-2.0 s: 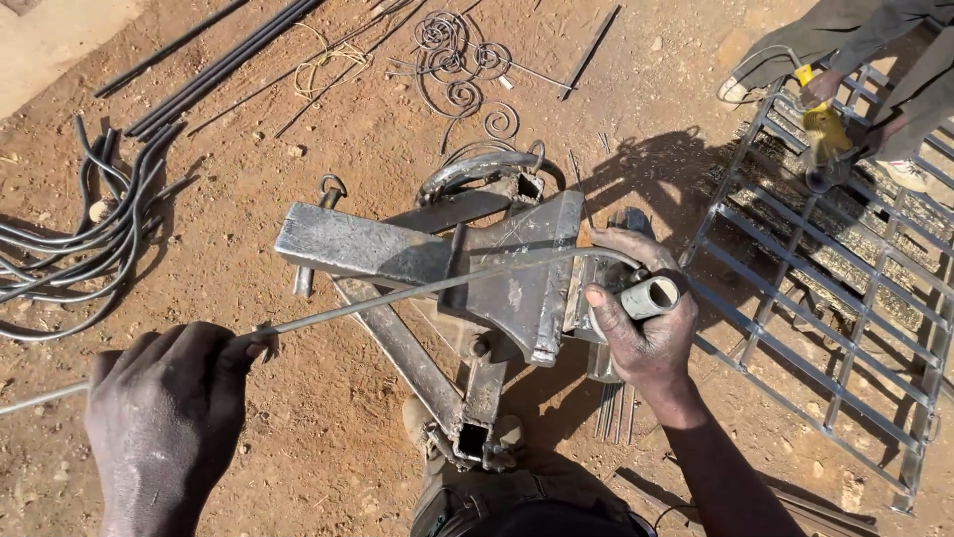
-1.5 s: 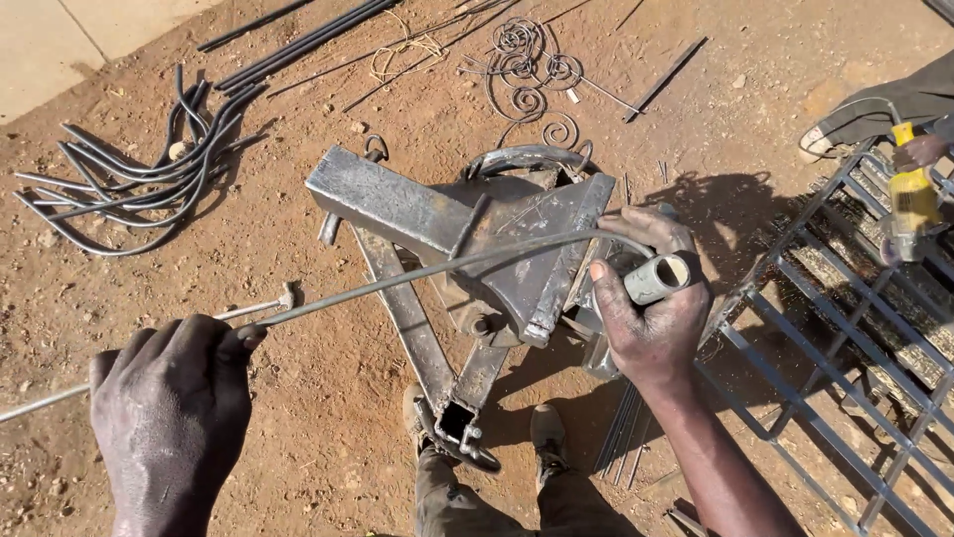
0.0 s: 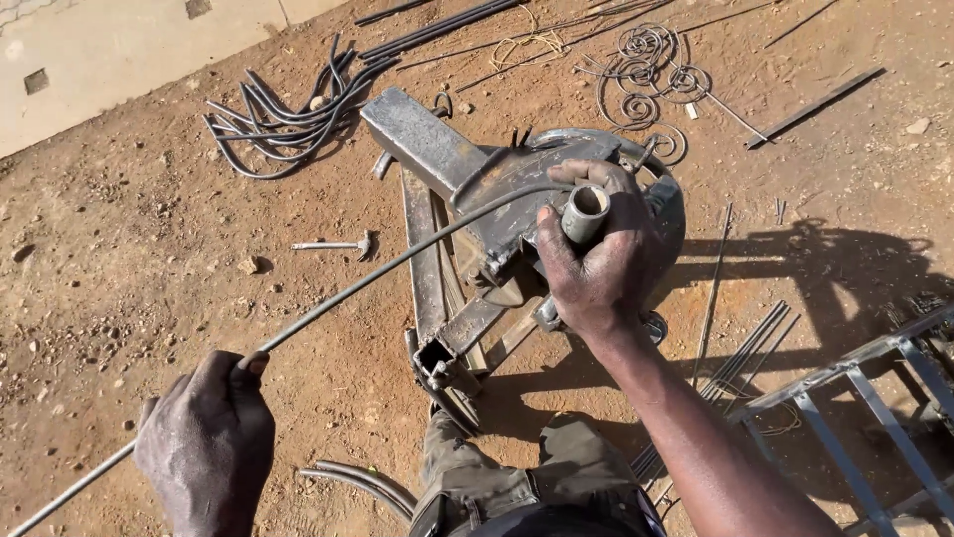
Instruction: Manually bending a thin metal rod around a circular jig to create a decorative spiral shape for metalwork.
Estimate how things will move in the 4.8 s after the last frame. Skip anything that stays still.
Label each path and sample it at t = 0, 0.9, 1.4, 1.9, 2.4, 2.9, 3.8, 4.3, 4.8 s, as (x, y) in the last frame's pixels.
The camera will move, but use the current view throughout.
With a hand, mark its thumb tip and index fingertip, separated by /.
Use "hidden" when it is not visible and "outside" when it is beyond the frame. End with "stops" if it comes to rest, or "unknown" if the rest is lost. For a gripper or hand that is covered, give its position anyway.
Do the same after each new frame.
thin metal rod with curled end: (385, 270) (426, 279) (425, 285) (383, 309) (395, 311) (395, 318) (405, 337) (422, 333) (442, 352)
left hand: (253, 356)/(244, 387) (312, 405)/(303, 442) (303, 397)/(292, 420) (248, 445)/(242, 470) (256, 451)/(259, 467) (271, 440)/(267, 460) (297, 469)/(289, 487) (310, 483)/(301, 506) outside
right hand: (552, 209)/(561, 178) (542, 199)/(553, 176) (694, 228)/(673, 178) (610, 134)/(564, 135) (608, 116)/(551, 166) (578, 132)/(539, 160) (546, 170)/(530, 201) (543, 159)/(527, 181) (551, 139)/(532, 178)

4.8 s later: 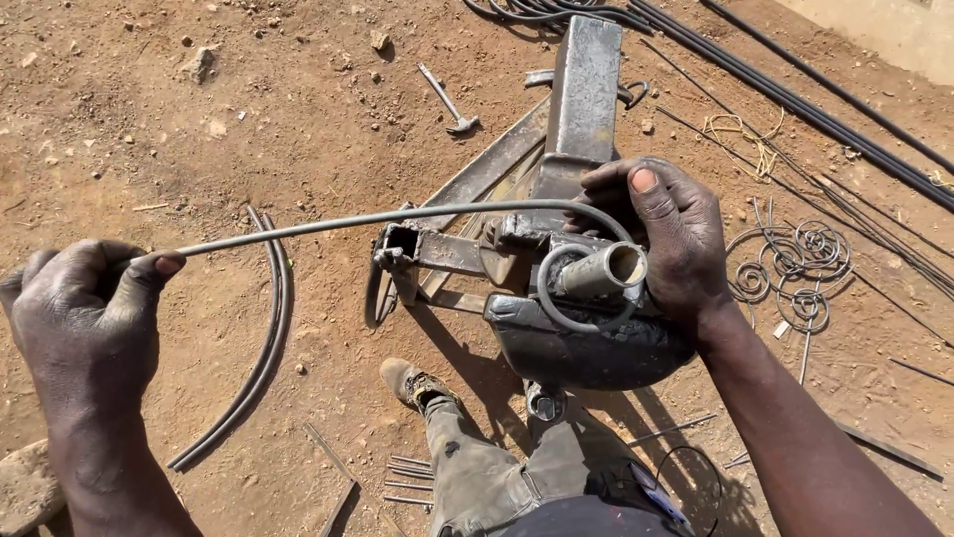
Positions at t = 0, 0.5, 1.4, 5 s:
thin metal rod with curled end: (380, 218) (392, 255) (405, 305) (396, 273)
left hand: (178, 252)/(151, 272) (189, 352)/(154, 371) (223, 484)/(225, 498) unknown
right hand: (637, 172)/(591, 186) (631, 176)/(592, 186) (607, 197)/(574, 191) (498, 183)/(478, 183)

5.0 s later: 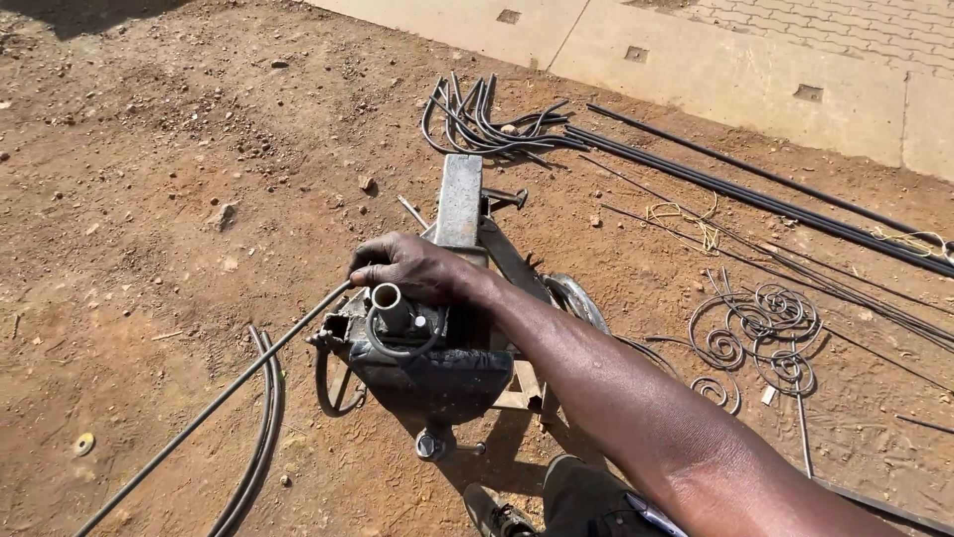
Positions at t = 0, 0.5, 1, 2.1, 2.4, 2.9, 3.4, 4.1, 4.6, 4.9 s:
thin metal rod with curled end: (276, 346) (312, 323) (256, 375) (294, 435) (302, 433) (305, 439) (320, 448) (351, 455) (357, 441) (366, 442)
right hand: (349, 279)/(341, 282) (346, 294)/(340, 300) (351, 274)/(349, 287) (338, 281)/(338, 301) (359, 250)/(334, 271) (344, 272)/(324, 304) (343, 289)/(324, 314) (341, 293)/(322, 317) (325, 249)/(309, 310) (324, 259)/(314, 317)

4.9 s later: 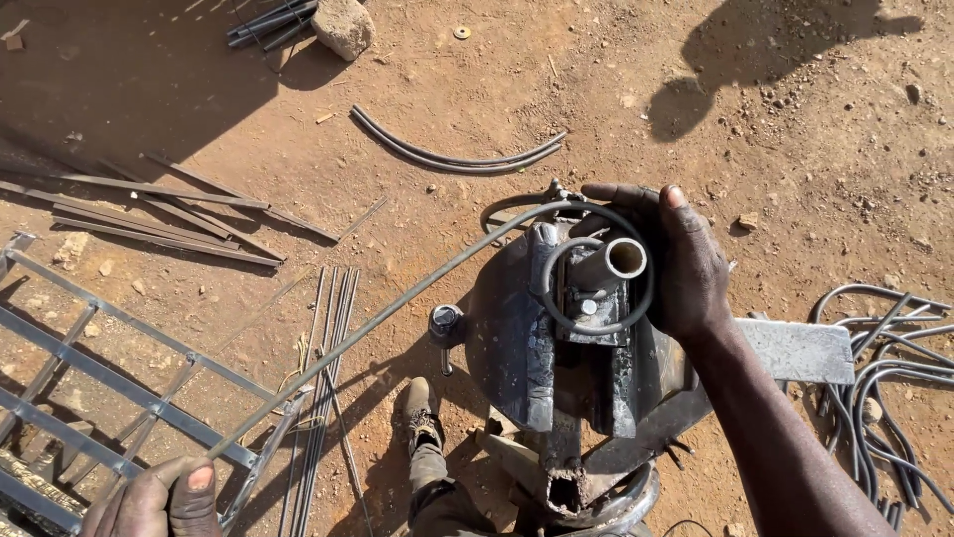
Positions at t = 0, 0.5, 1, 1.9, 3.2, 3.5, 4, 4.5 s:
thin metal rod with curled end: (447, 268) (432, 273) (419, 286) (445, 291) (416, 249) (420, 248) (393, 270) (415, 266)
left hand: (199, 457)/(196, 461) (220, 430)/(206, 435) (228, 447)/(222, 451) (270, 466)/(260, 472) (140, 392)/(108, 421) (138, 429)/(98, 444) (117, 483)/(125, 516) (131, 472)/(122, 507)
right hand: (672, 191)/(589, 192) (554, 216)/(543, 221) (528, 227)/(553, 237) (530, 226)/(560, 229) (587, 192)/(579, 210) (588, 194)/(574, 211) (599, 194)/(569, 208) (603, 197)/(572, 219)

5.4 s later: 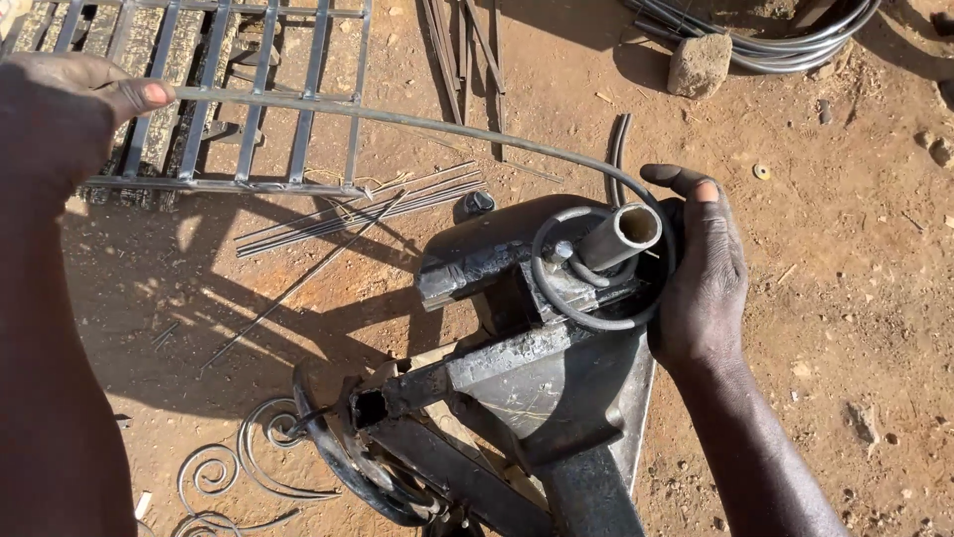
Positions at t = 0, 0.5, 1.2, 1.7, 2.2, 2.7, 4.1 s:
thin metal rod with curled end: (507, 139) (513, 148) (487, 168) (503, 176) (489, 196) (454, 245) (465, 198)
left hand: (175, 82)/(152, 90) (170, 113)/(141, 128) (89, 235)/(69, 262) (111, 316)/(90, 349) (167, 437)/(146, 464) (234, 507)/outside (165, 361)/(166, 405)
right hand: (715, 189)/(652, 182) (623, 287)/(598, 241) (691, 210)/(639, 176) (668, 149)/(590, 155) (630, 152)/(576, 158) (519, 190)/(521, 193) (650, 219)/(603, 190)

